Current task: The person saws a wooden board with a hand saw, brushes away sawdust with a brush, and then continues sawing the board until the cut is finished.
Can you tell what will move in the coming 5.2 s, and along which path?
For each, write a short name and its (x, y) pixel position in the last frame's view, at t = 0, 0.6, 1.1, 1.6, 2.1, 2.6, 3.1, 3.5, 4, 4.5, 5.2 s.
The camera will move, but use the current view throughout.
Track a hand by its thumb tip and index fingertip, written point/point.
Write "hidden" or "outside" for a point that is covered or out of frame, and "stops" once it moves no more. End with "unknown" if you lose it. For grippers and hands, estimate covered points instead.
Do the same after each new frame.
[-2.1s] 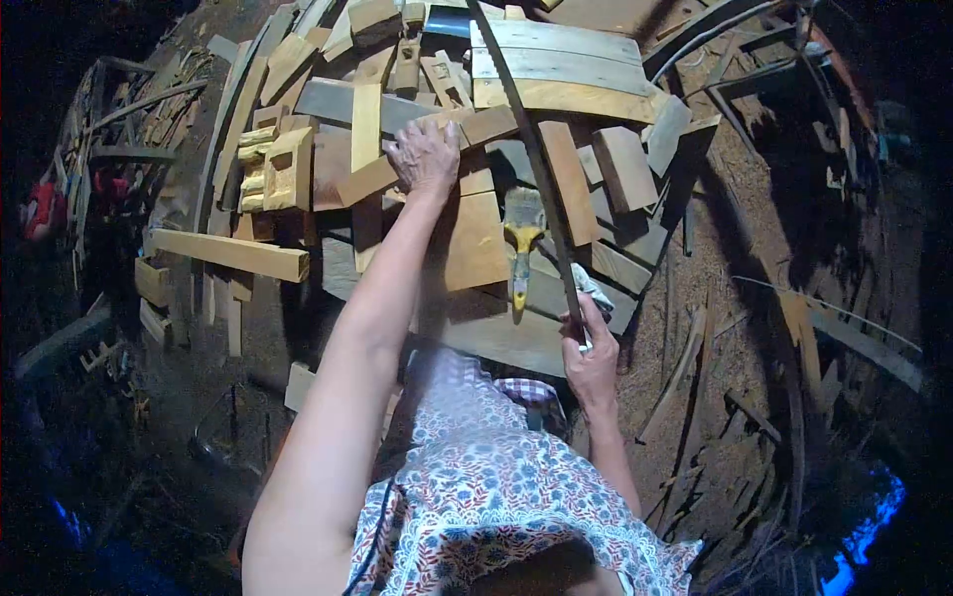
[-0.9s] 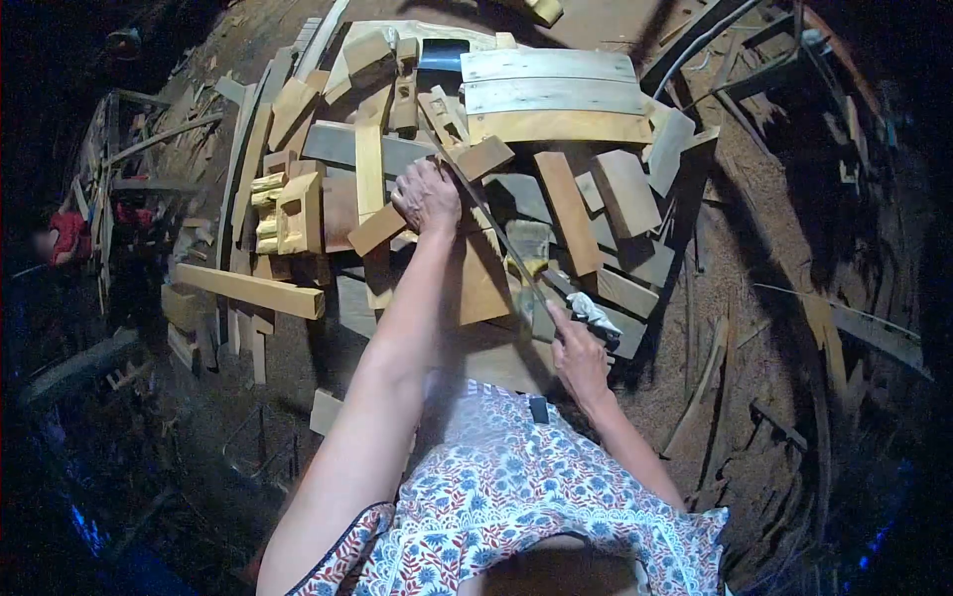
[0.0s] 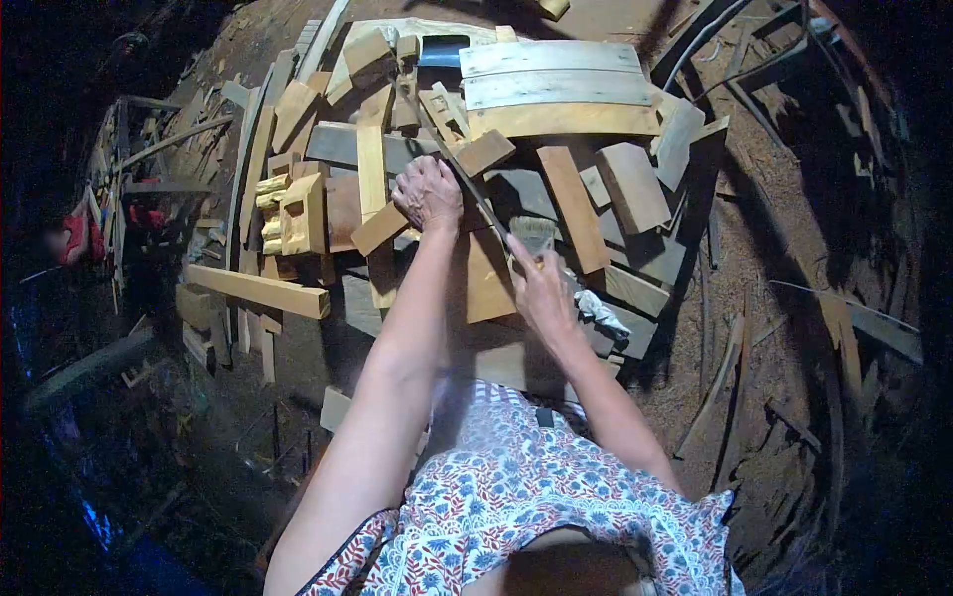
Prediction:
hand saw: (476, 197) (505, 238) (491, 212) (466, 170) (479, 179) (465, 171) (492, 227) (482, 201) (485, 205) (478, 193) (500, 238)
right hand: (529, 288)/(519, 245) (554, 326)/(547, 287) (551, 305)/(536, 262) (530, 263)/(517, 225) (521, 253)/(509, 214) (504, 265)/(507, 222) (536, 345)/(544, 307) (524, 310)/(528, 271) (536, 329)/(539, 291) (517, 317)/(523, 270) (551, 359)/(556, 319)

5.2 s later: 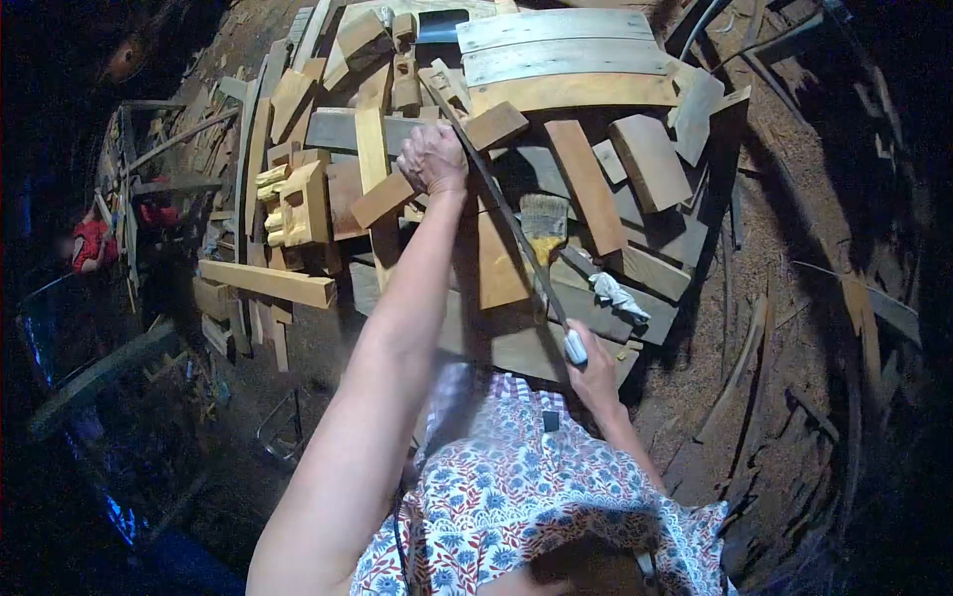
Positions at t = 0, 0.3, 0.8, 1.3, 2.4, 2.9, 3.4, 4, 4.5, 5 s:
hand saw: (508, 219) (499, 197) (514, 224) (510, 217) (496, 192) (478, 159) (484, 164) (520, 217) (519, 223) (497, 175)
left hand: (438, 126)/(436, 139) (436, 123)/(436, 137) (436, 123)/(435, 135) (438, 123)/(438, 138) (432, 119)/(432, 131) (442, 115)/(438, 132) (465, 120)/(463, 128) (445, 122)/(445, 135) stops
right hand: (564, 348)/(568, 306) (559, 320)/(558, 277) (575, 352)/(576, 317) (573, 354)/(571, 317) (561, 318)/(556, 273) (537, 278)/(534, 231) (540, 276)/(539, 232) (575, 343)/(573, 303) (570, 337)/(570, 297) (556, 300)/(553, 253)

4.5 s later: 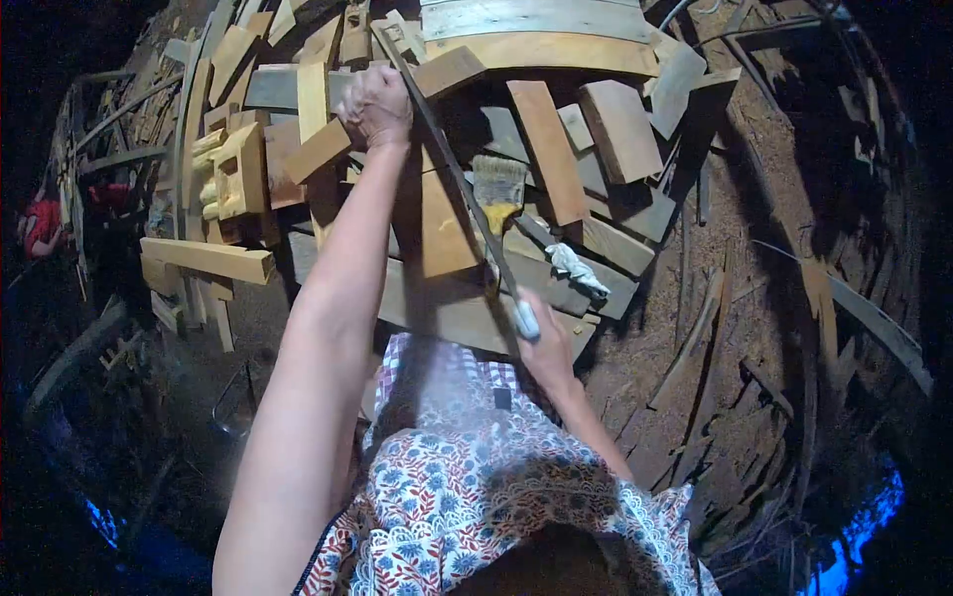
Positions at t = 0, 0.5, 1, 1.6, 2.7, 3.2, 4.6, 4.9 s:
hand saw: (460, 182) (436, 128) (414, 96) (434, 125) (428, 118) (457, 184) (429, 116) (425, 117)
narrow brown wooden board: (383, 110) (382, 111) (380, 115) (378, 111) (387, 110) (376, 103) (367, 93) (381, 99)
right hand: (514, 308)/(515, 265) (499, 268)/(496, 216) (475, 219)/(473, 164) (502, 260)/(499, 209) (466, 229)/(471, 177) (512, 309)/(514, 262) (480, 239)/(479, 187) (467, 235)/(472, 185)

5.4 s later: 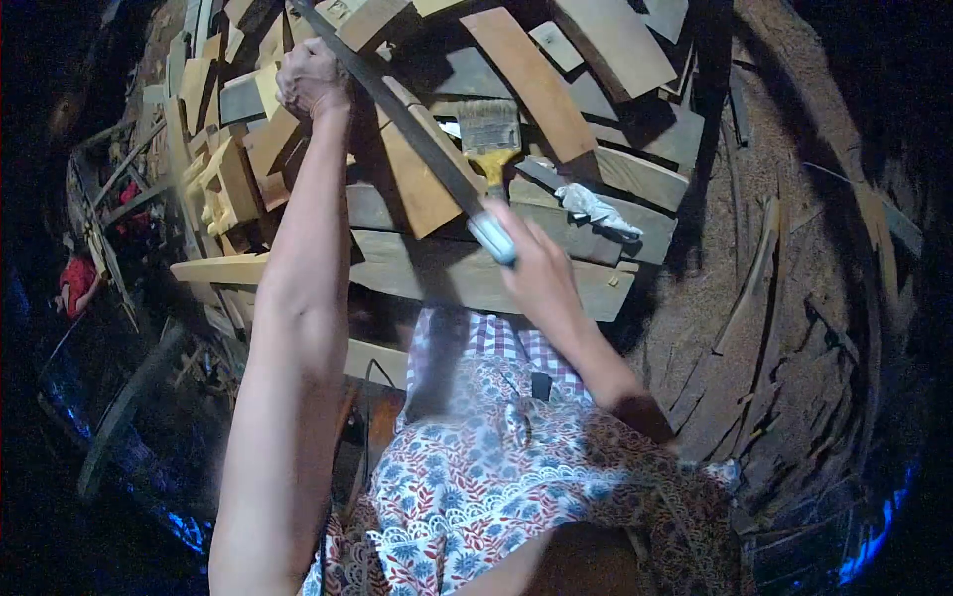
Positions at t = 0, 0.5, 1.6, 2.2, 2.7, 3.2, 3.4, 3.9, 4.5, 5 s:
hand saw: (408, 127) (374, 83) (393, 117) (395, 120) (384, 114) (383, 96) (389, 97) (411, 98) (370, 49) (434, 8)
narrow brown wooden board: (322, 74) (323, 73) (321, 73) (314, 70) (320, 70) (315, 67) (309, 72) (322, 94) (303, 101) (306, 103)
left hand: (314, 43)/(315, 54) (312, 45)/(314, 54) (314, 38)/(312, 47) (308, 36)/(310, 50) (312, 37)/(311, 48) (305, 35)/(305, 45) (311, 59)/(292, 60) (324, 119)/(305, 119) (301, 141)/(275, 126) (309, 128)/(284, 107)
right hand: (504, 252)/(486, 197) (476, 205)/(460, 151) (478, 241)/(467, 184) (494, 257)/(480, 193) (466, 238)/(456, 182) (495, 240)/(483, 177) (514, 225)/(497, 164) (548, 234)/(532, 168) (465, 324)/(488, 272) (487, 306)/(523, 261)

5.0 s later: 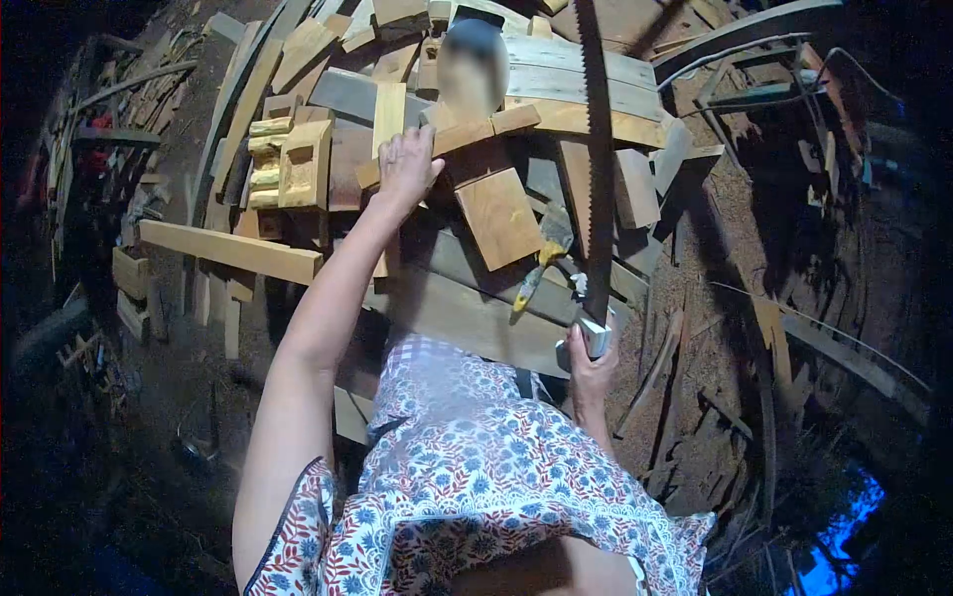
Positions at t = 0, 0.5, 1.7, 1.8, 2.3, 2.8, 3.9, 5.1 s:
hand saw: (600, 149) (665, 167) (627, 200) (621, 198) (562, 210) (554, 176) (530, 182) (529, 210)
narrow brown wooden board: (448, 142) (448, 102) (447, 189) (446, 188) (456, 182) (480, 156) stops
left hand: (435, 161)/(428, 132) (432, 168)/(423, 139) (422, 215)/(456, 167) (418, 212)/(457, 167) (425, 200)/(466, 162) (470, 163)/(486, 134) (490, 136)/(469, 135) (494, 131)/(477, 135)
right hand: (567, 333)/(593, 308) (607, 322)/(624, 305) (607, 339)/(624, 319) (602, 339)/(618, 319) (580, 331)/(594, 307) (570, 292)/(584, 267) (561, 306)/(573, 277) (561, 327)/(570, 294)

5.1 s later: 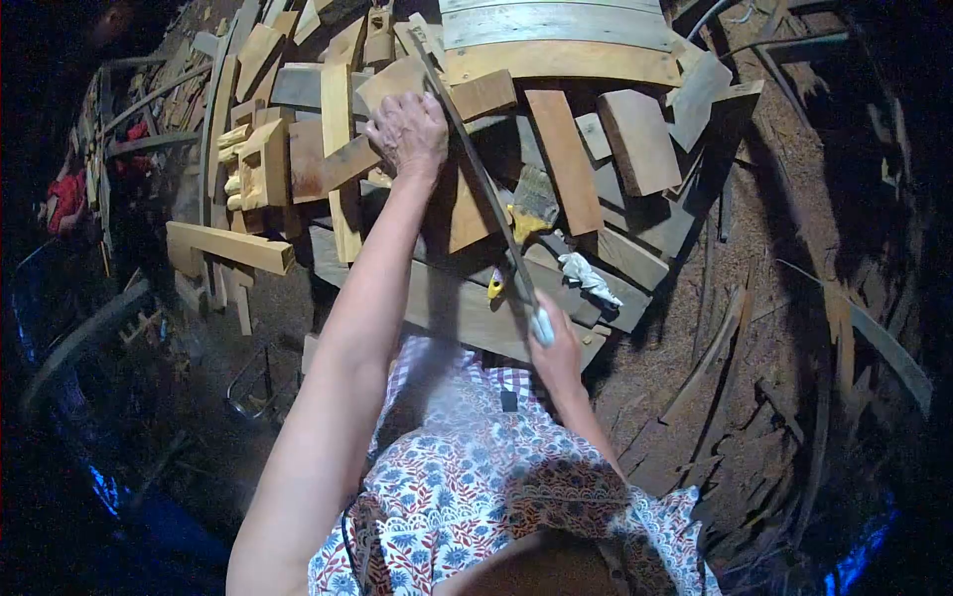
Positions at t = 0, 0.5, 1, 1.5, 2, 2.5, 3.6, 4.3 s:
hand saw: (484, 182) (488, 185) (512, 206) (477, 144) (471, 137) (511, 169) (526, 156) (518, 178)
narrow brown wooden board: (417, 127) (417, 128) (410, 117) (410, 116) (413, 119) (412, 115) (407, 107) (408, 109)
left hand: (426, 96)/(413, 103) (427, 95)/(412, 103) (417, 83)/(399, 91) (407, 78)/(402, 92) (409, 79)/(404, 95) (409, 80)/(406, 91) (401, 68)/(399, 80) (402, 72)/(398, 79)
right hand: (530, 324)/(538, 286) (536, 319)/(542, 284) (570, 342)/(576, 306) (523, 254)/(528, 213) (520, 249)/(525, 206) (574, 308)/(579, 271) (598, 287)/(598, 254) (592, 305)/(593, 263)

